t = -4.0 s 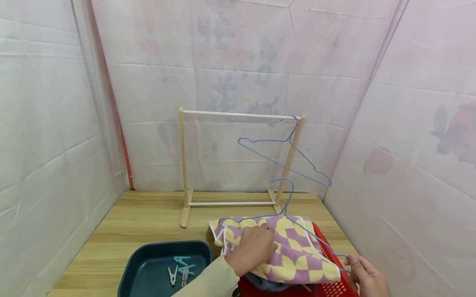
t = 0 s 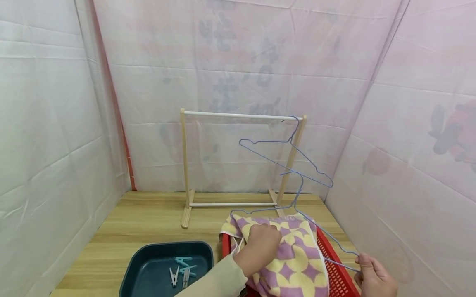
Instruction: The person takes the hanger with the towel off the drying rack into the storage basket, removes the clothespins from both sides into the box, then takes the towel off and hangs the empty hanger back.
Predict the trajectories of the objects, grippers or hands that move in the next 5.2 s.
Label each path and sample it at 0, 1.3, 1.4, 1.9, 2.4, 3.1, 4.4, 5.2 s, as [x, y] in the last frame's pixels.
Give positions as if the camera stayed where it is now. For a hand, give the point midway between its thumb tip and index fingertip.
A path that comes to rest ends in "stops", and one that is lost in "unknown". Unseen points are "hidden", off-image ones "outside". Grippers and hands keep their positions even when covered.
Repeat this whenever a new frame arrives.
left hand: [281, 247] [286, 279] [287, 286] outside outside [276, 232] [274, 251] [281, 281]
right hand: [370, 260] [369, 255] [369, 255] [372, 253] [378, 251] [373, 255] [374, 253] [373, 249]

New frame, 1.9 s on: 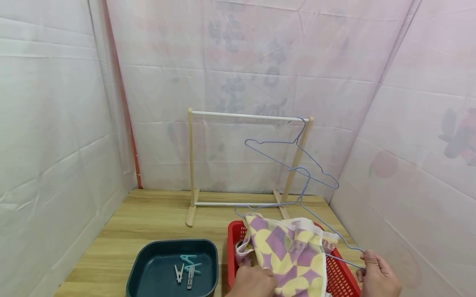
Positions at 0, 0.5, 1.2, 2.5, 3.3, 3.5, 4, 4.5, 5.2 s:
purple and yellow patterned towel: [287, 254] [288, 258] [288, 258] [289, 260] [290, 262] stops
left hand: outside outside [281, 232] [279, 251] [286, 281] [282, 282] [267, 278] [272, 234] [270, 242]

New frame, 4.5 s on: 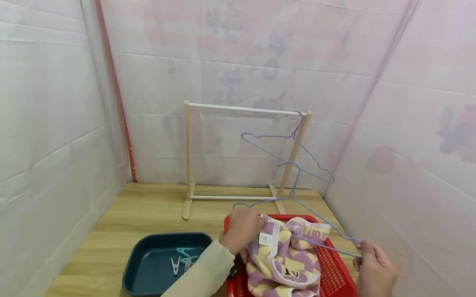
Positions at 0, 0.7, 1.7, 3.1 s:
blue wire hanger: [293, 198] [297, 196] [307, 176] [286, 151]
left hand: [268, 228] [266, 235] [274, 249] [248, 190]
right hand: [373, 242] [375, 241] [378, 233] [349, 192]

